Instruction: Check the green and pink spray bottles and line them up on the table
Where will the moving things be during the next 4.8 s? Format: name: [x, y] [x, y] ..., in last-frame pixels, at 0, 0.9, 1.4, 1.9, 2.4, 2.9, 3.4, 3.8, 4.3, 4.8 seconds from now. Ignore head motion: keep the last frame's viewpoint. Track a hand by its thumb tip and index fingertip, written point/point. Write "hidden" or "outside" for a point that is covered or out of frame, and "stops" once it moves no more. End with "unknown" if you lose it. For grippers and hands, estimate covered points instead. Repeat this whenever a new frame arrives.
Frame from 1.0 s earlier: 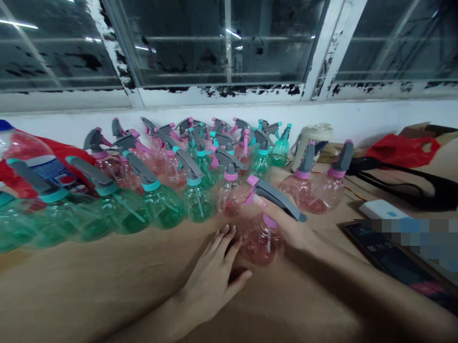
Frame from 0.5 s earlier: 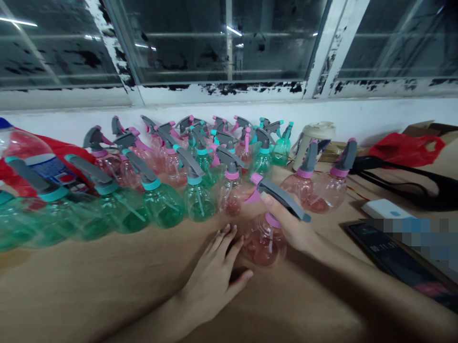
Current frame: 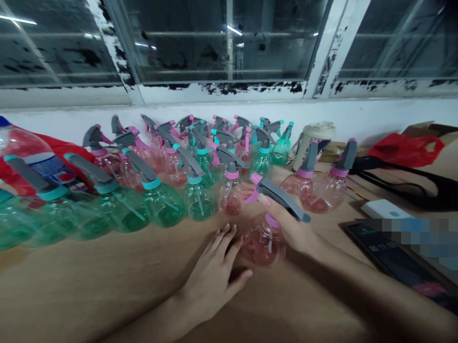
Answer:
right hand: [258, 200]/[249, 198] [256, 198]/[249, 198] [253, 201]/[245, 187] [253, 200]/[245, 189] [255, 199]/[247, 197] [255, 196]/[249, 196] [255, 198]/[249, 193] [255, 199]/[249, 194] [257, 197]/[253, 204] [255, 215]/[254, 182]

